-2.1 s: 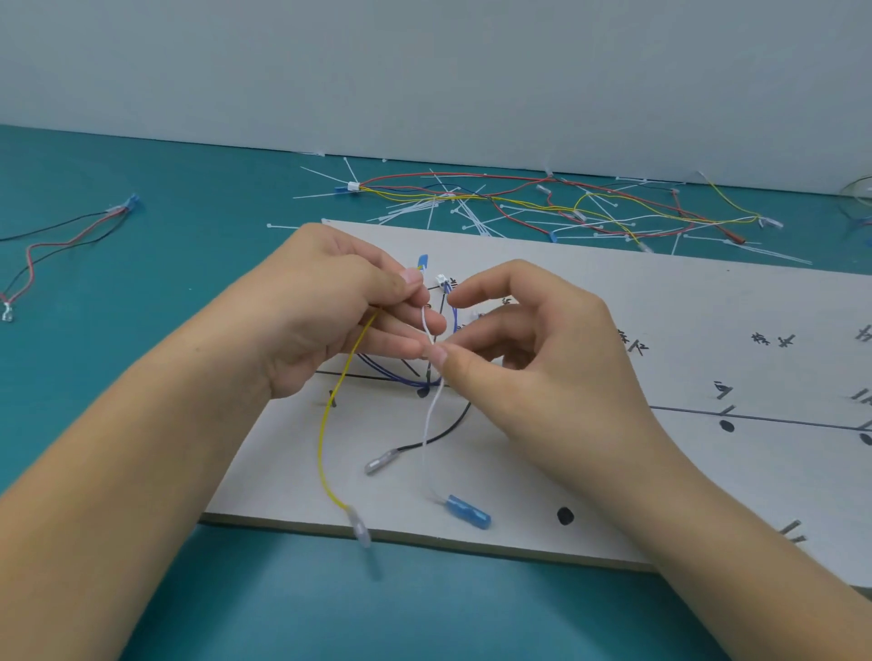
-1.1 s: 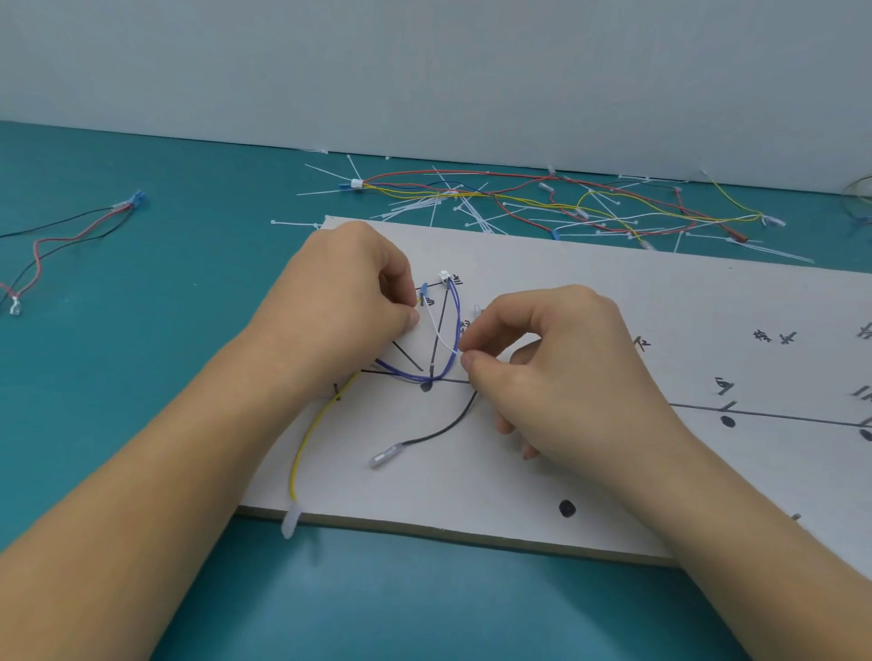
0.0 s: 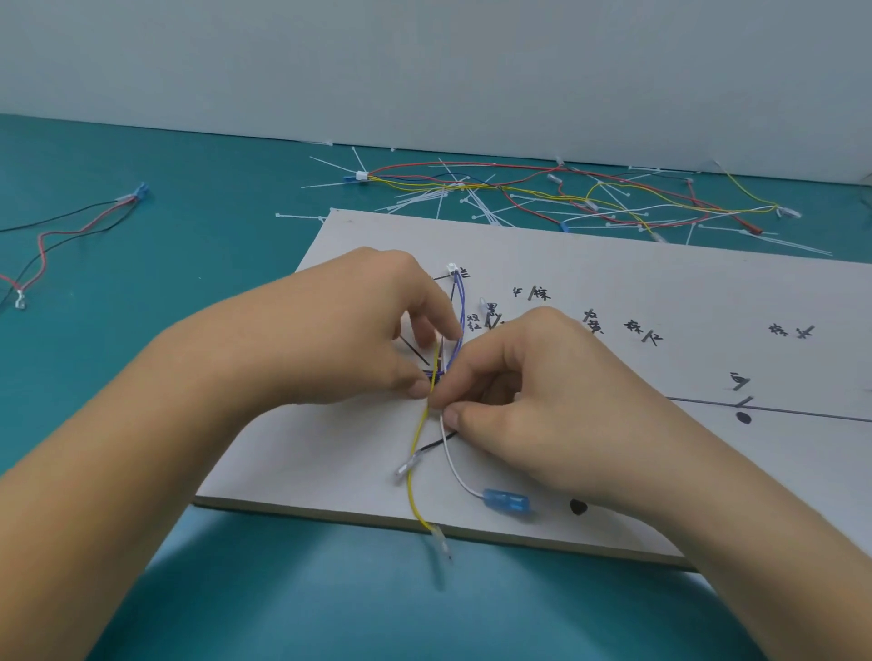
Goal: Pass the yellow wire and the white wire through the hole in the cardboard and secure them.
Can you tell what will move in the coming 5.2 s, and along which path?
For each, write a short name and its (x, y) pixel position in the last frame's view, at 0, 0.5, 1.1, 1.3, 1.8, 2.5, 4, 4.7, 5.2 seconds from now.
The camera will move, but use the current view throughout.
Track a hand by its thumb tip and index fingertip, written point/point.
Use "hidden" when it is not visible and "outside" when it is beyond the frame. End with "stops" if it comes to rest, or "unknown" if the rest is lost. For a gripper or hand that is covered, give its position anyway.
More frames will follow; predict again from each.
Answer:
yellow and white wire pair with blue connectors: (436, 371) (430, 412) (433, 394) (425, 390) (427, 385) (441, 348) (422, 374) (437, 372) (442, 357)
left hand: (437, 389)/(459, 350) (444, 388)/(450, 369) (432, 375)/(431, 367) (419, 375)/(429, 373) (419, 369)/(435, 370) (359, 405)/(374, 391) (384, 382)/(405, 350) (439, 411)/(428, 374) (445, 405)/(425, 382)
right hand: (445, 410)/(430, 420) (435, 426)/(436, 417) (443, 424)/(445, 416) (447, 424)/(438, 410) (440, 417)/(424, 412) (446, 416)/(437, 416) (435, 401)/(421, 402) (429, 388)/(436, 359) (442, 385)/(448, 398)

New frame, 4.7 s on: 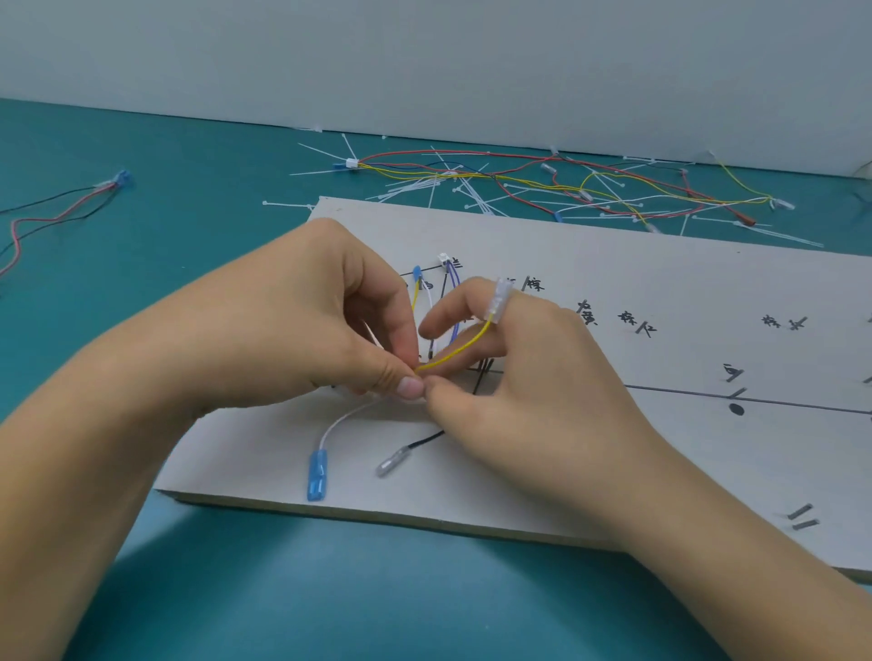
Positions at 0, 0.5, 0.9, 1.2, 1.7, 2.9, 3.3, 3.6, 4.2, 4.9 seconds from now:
yellow and white wire pair with blue connectors: (428, 364) (433, 349) (418, 358) (428, 363) (416, 338) (416, 333) (421, 350) (438, 372) (460, 371) (480, 372)
left hand: (429, 404)/(418, 366) (436, 398)/(415, 375) (421, 382)/(418, 362) (425, 372)/(416, 372) (398, 359)/(399, 360) (312, 296)/(339, 281) (323, 298)/(361, 277) (434, 365)/(444, 354) (456, 369)/(438, 365) (475, 383)/(446, 369)
right hand: (419, 381)/(427, 351) (432, 377)/(439, 391) (443, 393)/(452, 409) (445, 406)/(459, 428) (450, 364)/(419, 359) (443, 376)/(408, 370) (445, 386)/(435, 361) (451, 385)/(481, 359) (530, 336)/(532, 313) (507, 311)/(539, 297)

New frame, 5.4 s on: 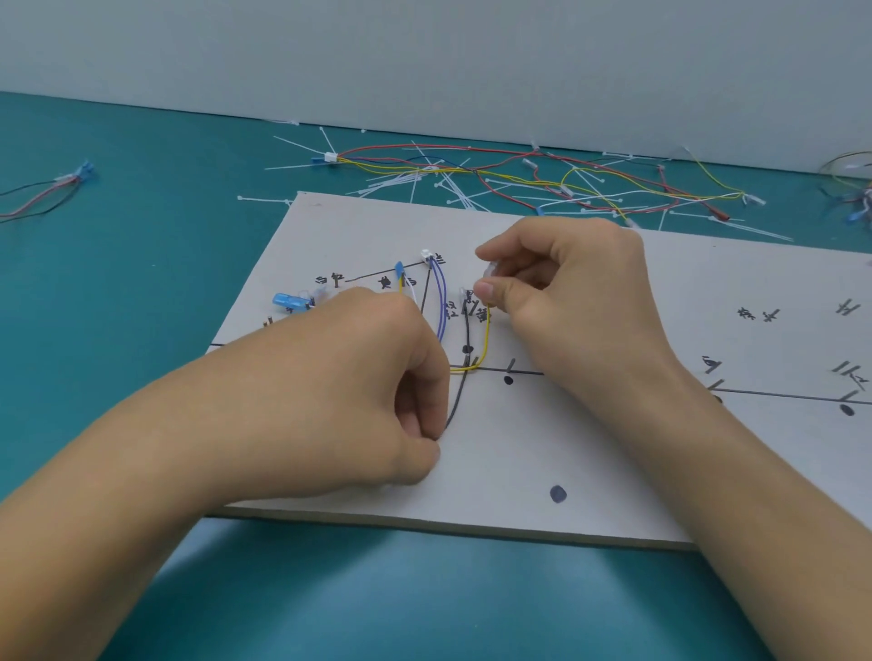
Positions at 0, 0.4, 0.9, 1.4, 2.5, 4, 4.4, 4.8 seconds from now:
yellow and white wire pair with blue connectors: (458, 369) (458, 370) (462, 367) (476, 365) (476, 367) (416, 361) stops
left hand: (433, 443)/(429, 437) (441, 454)/(437, 441) (461, 449)/(436, 436) (464, 358)/(466, 355) (465, 360)/(463, 347) (392, 267)/(400, 287) (374, 277)/(386, 293) (376, 241)/(402, 248)
right hand: (484, 287)/(480, 259) (473, 291)/(479, 277) (476, 278)/(474, 259) (477, 286)/(490, 262) (470, 303)/(477, 286) (496, 294)/(492, 299) (487, 313)/(483, 301) (513, 298)/(494, 287)

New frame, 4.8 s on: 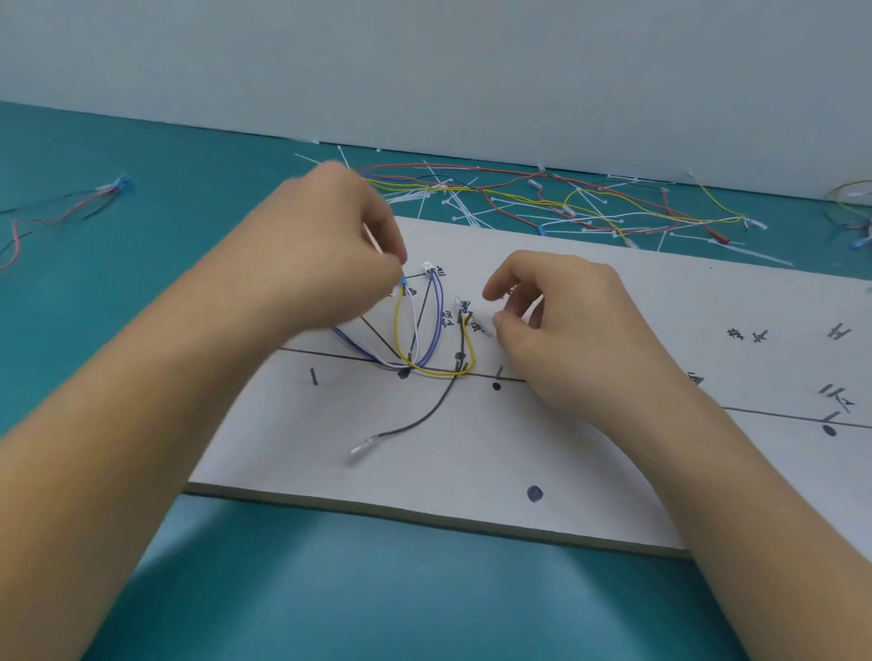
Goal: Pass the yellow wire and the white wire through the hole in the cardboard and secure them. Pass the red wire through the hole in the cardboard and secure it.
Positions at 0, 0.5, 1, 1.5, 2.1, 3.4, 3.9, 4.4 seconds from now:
long red wire: (531, 173) (531, 173) (531, 173) (531, 173) (498, 171) (545, 157) (557, 376) (598, 125)
left hand: (378, 252)/(402, 259) (426, 280)/(427, 293) (450, 286)/(449, 293) (451, 264)/(436, 288) (462, 284)/(444, 311) (380, 116)/(393, 157) (379, 224)/(348, 260) (317, 272)/(382, 283)
right hand: (505, 310)/(487, 299) (524, 328)/(496, 332) (502, 332)/(480, 343) (497, 217)/(478, 232) (502, 173)/(495, 172) (601, 168)/(654, 228) unknown

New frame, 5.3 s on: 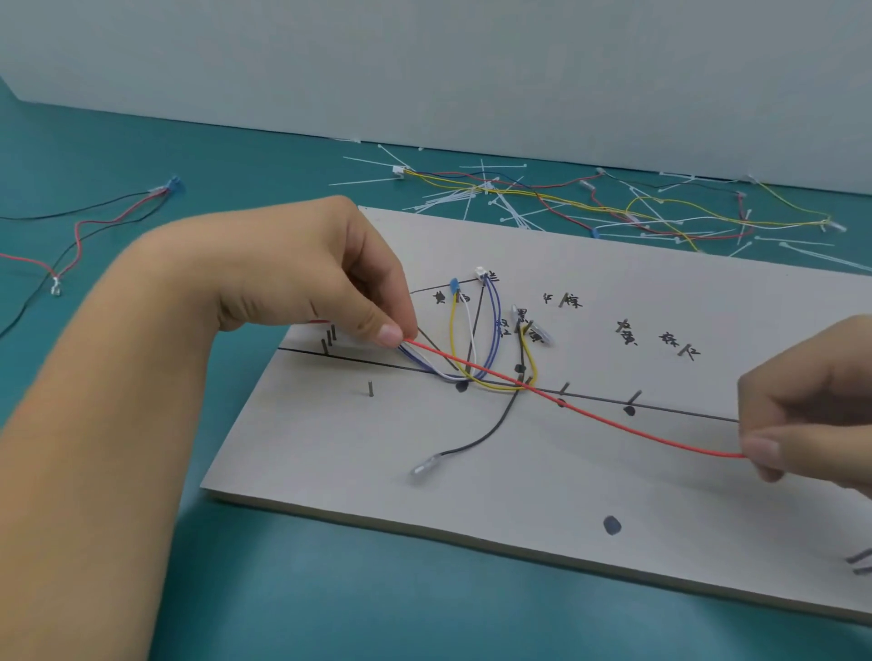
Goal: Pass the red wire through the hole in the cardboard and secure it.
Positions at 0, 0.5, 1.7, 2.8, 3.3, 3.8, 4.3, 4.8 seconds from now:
long red wire: (627, 429) (624, 448) (622, 467) (582, 407) (600, 401) (615, 404) stops
left hand: (399, 353)/(411, 331) (395, 349)/(416, 318) (409, 368)/(422, 329) (457, 389)/(465, 354) (529, 389)/(527, 377) (532, 394)/(524, 374) (550, 414)/(531, 307) (560, 438)/(547, 302)
right hand: (745, 446)/(759, 463) (736, 445)/(753, 456) (741, 431)/(748, 441) (586, 394)/(586, 388) (608, 389)/(633, 394) (626, 396)/(652, 412) stops

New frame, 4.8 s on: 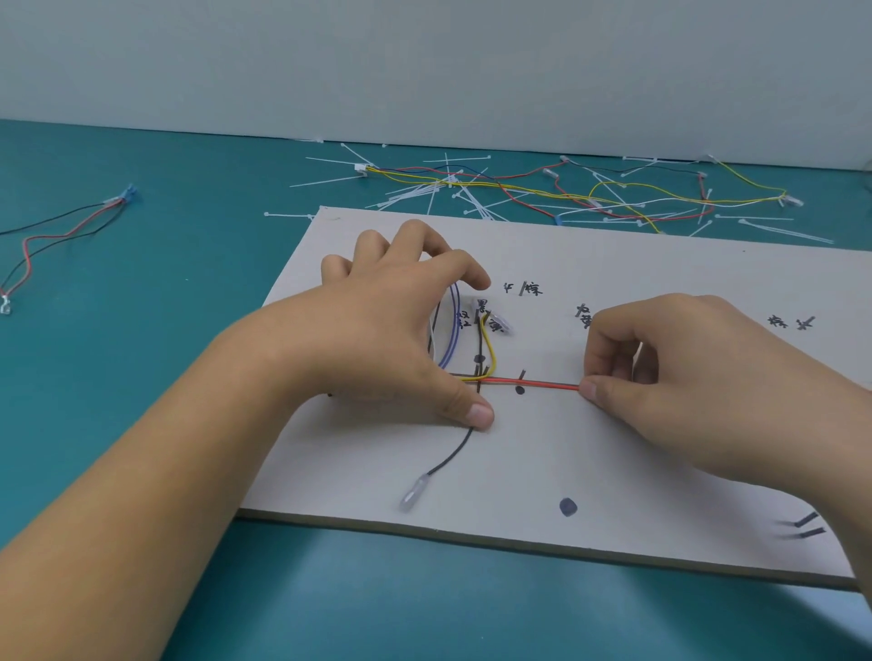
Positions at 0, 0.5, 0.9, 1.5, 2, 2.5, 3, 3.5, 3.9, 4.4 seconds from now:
long red wire: (570, 387) (570, 387) (575, 386) (608, 394) (518, 378) (572, 371) (562, 400) (593, 395) (605, 394) (551, 381)
left hand: (511, 425)/(502, 292) (543, 378)/(520, 375) (524, 374)/(516, 380) (432, 363)/(387, 340) (456, 366)/(459, 363) (502, 366)/(509, 374) (516, 378)/(513, 383) (553, 381)/(572, 391) (558, 385)/(565, 397) (489, 374)/(488, 378)
right hand: (582, 378)/(606, 395) (588, 377)/(602, 382) (589, 376)/(597, 379) (426, 367)/(424, 354) (581, 381)/(584, 367) (649, 380)/(639, 368) (647, 406)/(628, 398) (682, 417)/(661, 362) (724, 400)/(726, 404) (642, 393)/(639, 389)

